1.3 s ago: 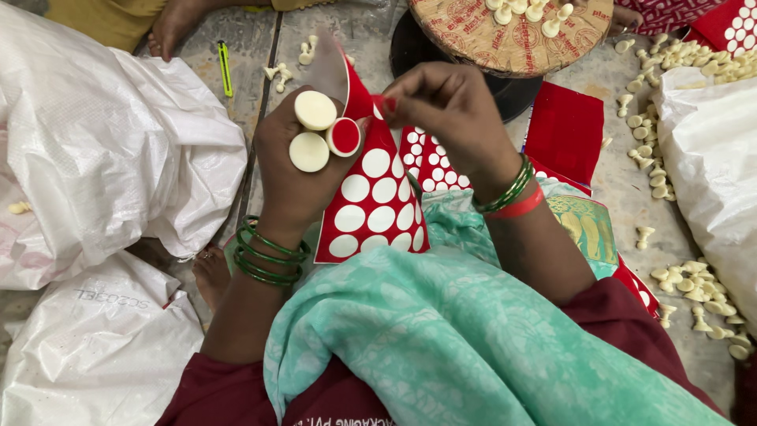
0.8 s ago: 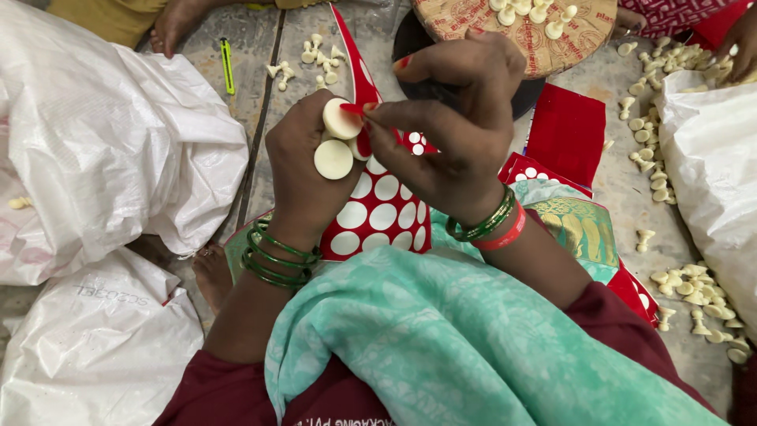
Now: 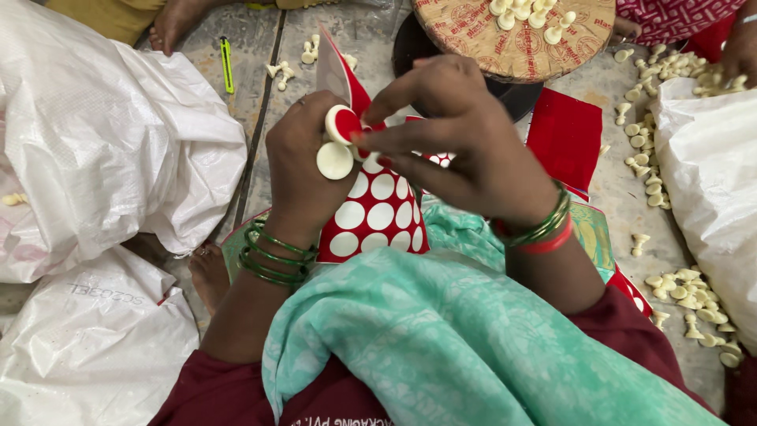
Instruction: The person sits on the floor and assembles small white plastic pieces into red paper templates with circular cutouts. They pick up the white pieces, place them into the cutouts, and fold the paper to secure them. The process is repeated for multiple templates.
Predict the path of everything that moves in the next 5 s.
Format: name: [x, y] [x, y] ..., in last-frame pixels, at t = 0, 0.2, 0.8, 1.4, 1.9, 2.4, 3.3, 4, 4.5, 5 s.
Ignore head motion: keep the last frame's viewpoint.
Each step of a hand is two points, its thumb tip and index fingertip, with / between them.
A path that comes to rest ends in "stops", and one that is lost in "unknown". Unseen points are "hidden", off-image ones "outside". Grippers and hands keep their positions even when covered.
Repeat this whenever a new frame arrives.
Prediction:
bunch of three white chess pieces: [345, 142] [361, 150] [337, 138] [335, 127] [316, 118] [331, 135] [325, 132] [315, 128] [328, 133] [335, 134]
red sticker sheet with white circles: [373, 193] [382, 196] [403, 173] [404, 156] [385, 159] [388, 186] stops
red felt dot sticker: [348, 124] [368, 130] [333, 114] [331, 101] [311, 94] [327, 112] [322, 107] [312, 102] [325, 108] [333, 109]
left hand: [367, 135]/[348, 115] [381, 144]/[362, 117] [390, 144]/[363, 137] [380, 127]/[361, 117] [360, 124]/[337, 108] [375, 133]/[356, 121] [367, 132]/[344, 120] [363, 137]/[342, 118] [366, 132]/[340, 117] [370, 132]/[349, 120]
right hand: [381, 165]/[371, 147] [379, 148]/[362, 107] [403, 61]/[403, 28] [425, 26]/[446, 27] [379, 136]/[386, 94] [382, 141]/[383, 124] [380, 134]/[371, 121] [383, 137]/[375, 123] [384, 125]/[373, 116] [390, 119]/[382, 121]

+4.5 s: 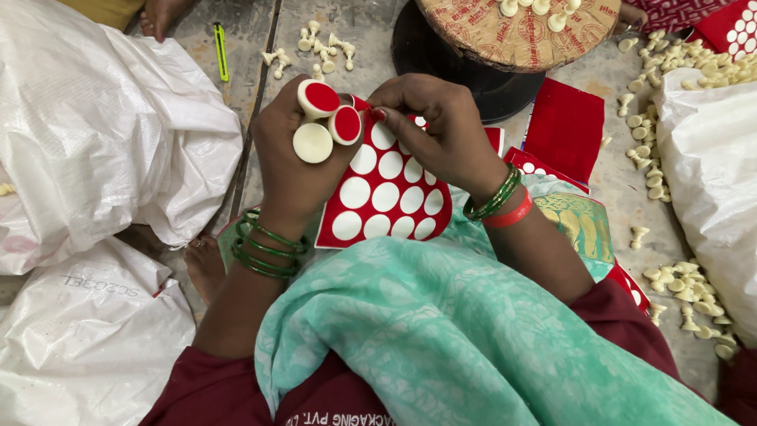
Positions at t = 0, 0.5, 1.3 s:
red felt dot sticker: [322, 96] [330, 97] [344, 89]
red felt dot sticker: [363, 106] [369, 107] [333, 129]
right hand: [383, 114]/[372, 105] [389, 108]/[381, 110] [342, 133]/[337, 128]

